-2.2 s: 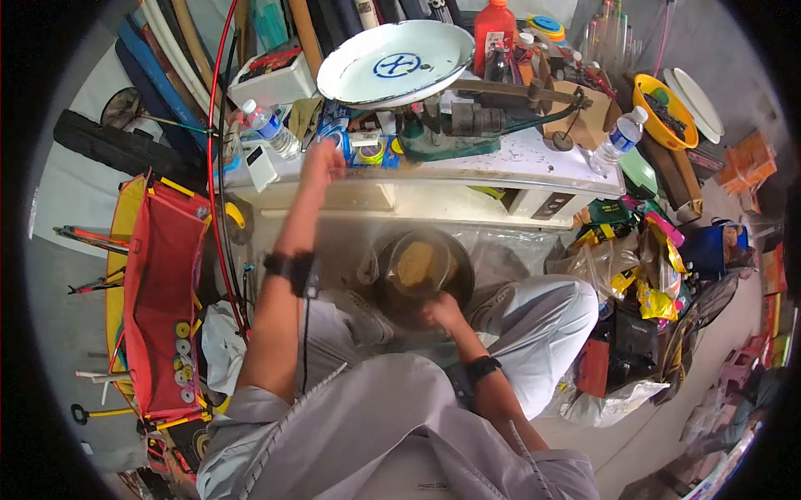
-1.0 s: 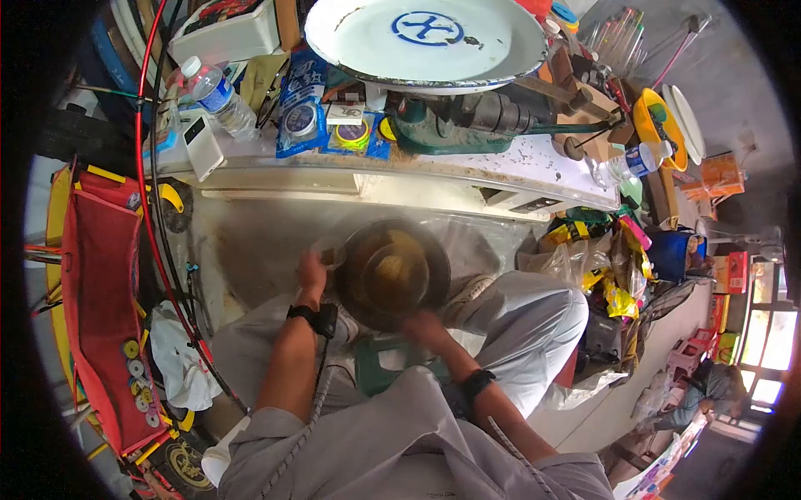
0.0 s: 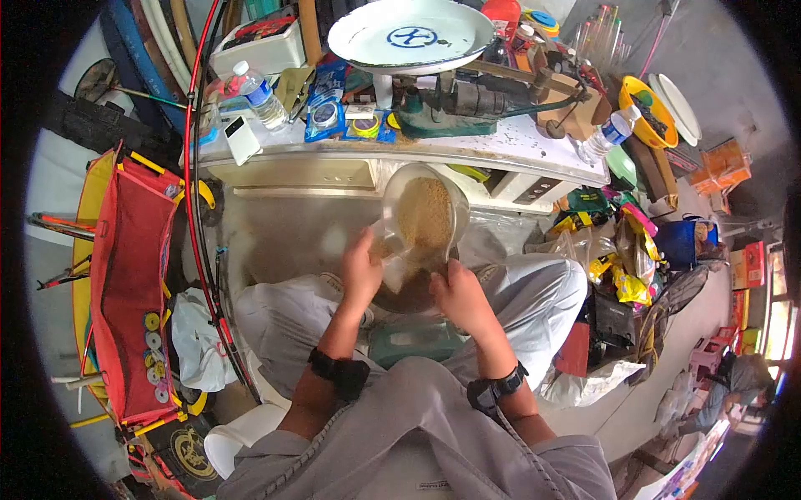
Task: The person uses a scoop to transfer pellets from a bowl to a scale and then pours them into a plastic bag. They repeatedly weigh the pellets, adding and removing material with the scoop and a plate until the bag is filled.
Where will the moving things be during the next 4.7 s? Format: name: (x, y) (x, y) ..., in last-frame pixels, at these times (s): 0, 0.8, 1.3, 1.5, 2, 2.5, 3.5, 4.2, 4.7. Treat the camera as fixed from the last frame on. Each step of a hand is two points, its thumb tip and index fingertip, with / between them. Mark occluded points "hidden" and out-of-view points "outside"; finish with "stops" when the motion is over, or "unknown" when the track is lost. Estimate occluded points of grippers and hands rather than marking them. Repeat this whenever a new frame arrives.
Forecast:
clear plastic scoop: (425, 212) (436, 223) (439, 219) (439, 218) (437, 219) (436, 216) (428, 215) (453, 248) (433, 248)
small clear plastic bag: (390, 251) (405, 254) (410, 252) (409, 251) (408, 252) (407, 252) (403, 256) (334, 230) (346, 240)
left hand: (373, 255)/(371, 230) (390, 255)/(389, 224) (397, 251)/(394, 219) (398, 251)/(395, 218) (397, 250)/(392, 219) (398, 252)/(393, 220) (395, 250)/(391, 220) (315, 234)/(322, 211) (335, 248)/(336, 235)
right hand: (435, 273)/(445, 273) (448, 292)/(457, 283) (452, 288)/(461, 277) (453, 287)/(461, 276) (451, 288)/(459, 277) (449, 286)/(457, 273) (443, 284)/(448, 265) (459, 285)/(457, 290) (442, 282)/(442, 289)

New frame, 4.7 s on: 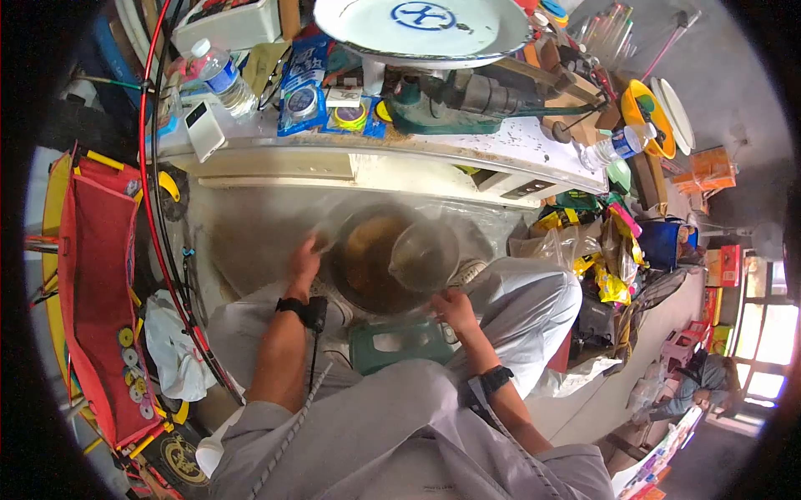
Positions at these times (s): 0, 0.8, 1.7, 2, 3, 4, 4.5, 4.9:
clear plastic scoop: (423, 256) (402, 252) (392, 265) (381, 248) (374, 275) (369, 264) (384, 249) (603, 171)
left hand: (312, 249)/(312, 234) (327, 253)/(326, 251) (323, 274)/(326, 267) (308, 257)/(312, 246) (216, 302)/(213, 296) (219, 303)/(214, 296) (230, 289)/(227, 285) (237, 287)/(234, 286)
right hand: (433, 295)/(433, 300) (414, 303)/(409, 299) (402, 297)/(401, 301) (399, 277)/(403, 276) (395, 302)/(394, 301) (394, 286)/(395, 296) (425, 286)/(416, 294) (650, 305)/(616, 294)

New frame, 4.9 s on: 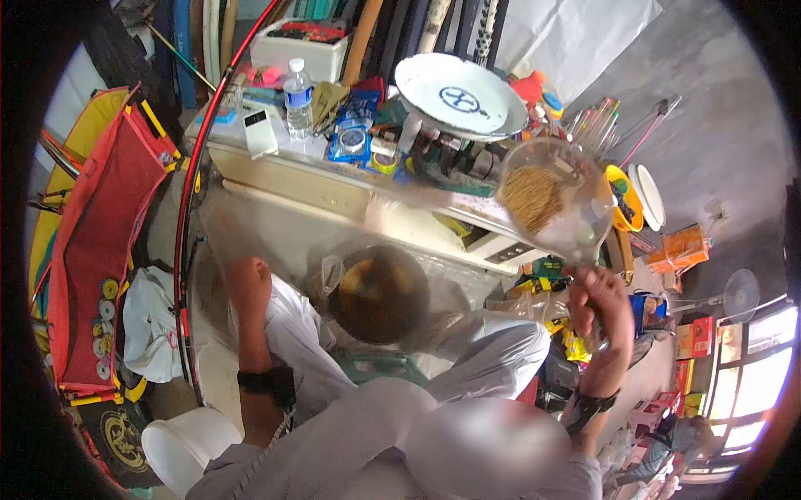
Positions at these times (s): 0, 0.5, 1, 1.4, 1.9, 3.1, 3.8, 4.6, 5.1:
clear plastic scoop: (554, 196) (537, 75) (486, 66) (506, 54) (516, 69) (383, 279) (361, 304) (384, 273) (514, 192)
left hand: (263, 266)/(260, 265) (248, 278)/(245, 280) (246, 276)/(244, 278) (247, 276)/(244, 277) (248, 275)/(245, 277) (245, 277)/(241, 277) (249, 274)/(244, 272) (251, 272)/(247, 272) (259, 268)/(254, 270)
right hand: (590, 272)/(569, 276) (546, 123)/(548, 141) (497, 114)/(504, 131) (515, 103)/(520, 104) (537, 151)/(549, 148) (376, 303)/(378, 303) (379, 339)/(373, 327) (412, 308)/(401, 305) (568, 281)/(555, 263)

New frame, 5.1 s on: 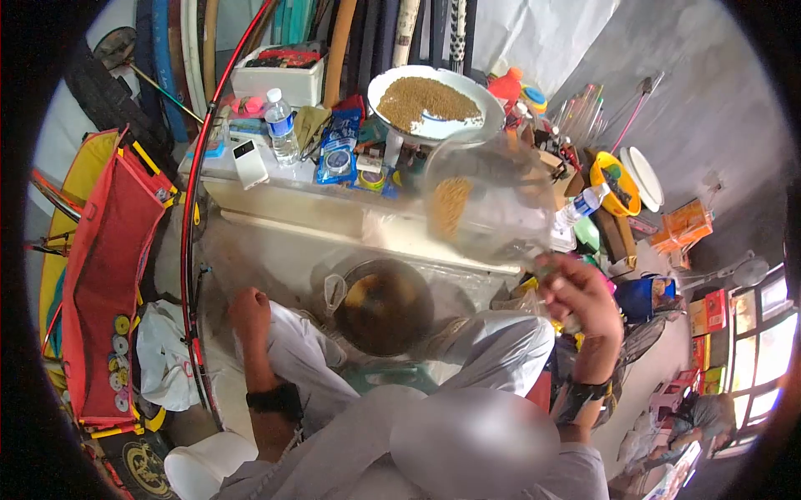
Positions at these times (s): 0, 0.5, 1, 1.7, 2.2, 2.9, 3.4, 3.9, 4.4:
clear plastic scoop: (491, 197) (476, 79) (482, 61) (457, 293) (465, 296) (387, 282) (398, 297) stops
white enamel plate with blue emblem: (434, 106) (434, 106) (434, 106) (436, 107) (410, 94) (319, 299) (345, 296) (350, 302) (351, 303)
left hand: (261, 294)/(257, 296) (252, 299)/(250, 302) (254, 301)/(250, 302) (379, 92)/(383, 116) (350, 104)/(358, 95) (264, 327)/(269, 317) (301, 311)/(302, 306) (310, 311)/(308, 301) (313, 308)/(310, 296)
right hand: (554, 281)/(541, 263) (521, 135)/(521, 121) (522, 126)/(523, 106) (465, 337)/(458, 351) (474, 337)/(464, 353) (393, 331)/(390, 329) (393, 330)/(391, 326) (397, 330)/(399, 335) (397, 331)/(401, 337)

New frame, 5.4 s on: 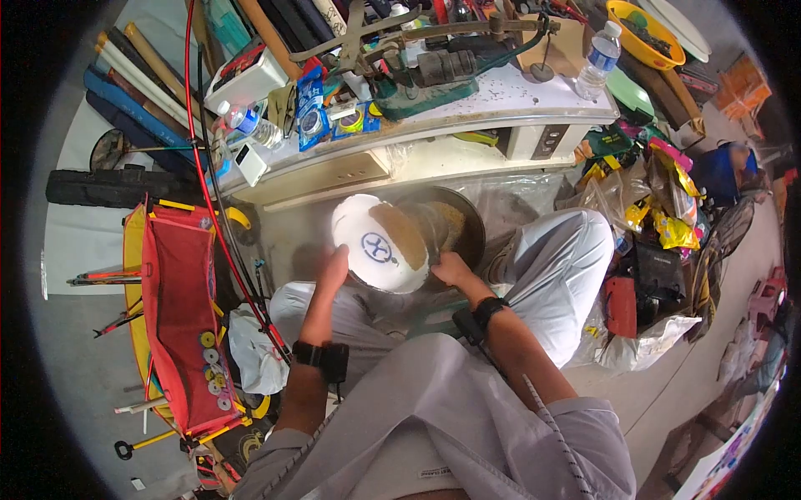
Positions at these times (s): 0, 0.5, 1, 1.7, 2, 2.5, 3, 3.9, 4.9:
white enamel plate with blue emblem: (379, 245) (392, 248) (401, 240) (338, 237) (292, 194) (326, 26) (347, 26) stops
left hand: (343, 247)/(339, 246) (374, 238)/(358, 239) (414, 236)/(391, 230) (295, 254)/(294, 259) (228, 245)/(239, 236) (277, 63)/(294, 58) (295, 59)/(312, 57) (355, 227)/(354, 235) (373, 256)/(369, 254)
right hand: (433, 264)/(441, 268) (436, 267)/(442, 266) (430, 271)/(437, 275) (429, 245)/(434, 254) (427, 243)/(434, 256) (430, 250)/(437, 262) (429, 249)/(435, 262) (429, 255)/(436, 263) (422, 260)/(431, 275)

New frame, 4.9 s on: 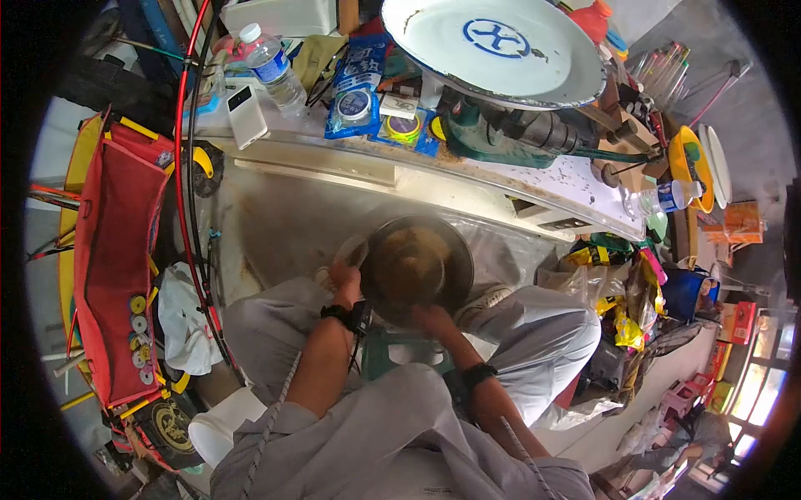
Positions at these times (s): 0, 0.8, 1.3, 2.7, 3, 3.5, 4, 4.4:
clear plastic scoop: (413, 266) (410, 253) (468, 280) (457, 283) (442, 288) (434, 289) (450, 266) (407, 269)
small clear plastic bag: (352, 254) (344, 268) (420, 288) (418, 292) (420, 299) (411, 295) (390, 287) (368, 290)
left hand: (348, 267)/(343, 262) (347, 273)/(329, 249) (420, 299)/(407, 263) (418, 291)/(412, 257) (433, 291)/(421, 263) (416, 291)/(405, 259) (372, 304)/(369, 260) (349, 307)/(341, 260)
right hand: (414, 305)/(418, 320) (420, 318)/(422, 327) (467, 358)/(477, 356) (467, 360)/(477, 348) (459, 363)/(474, 335) (451, 367)/(464, 339) (454, 300)/(443, 305) (415, 298)/(417, 309)

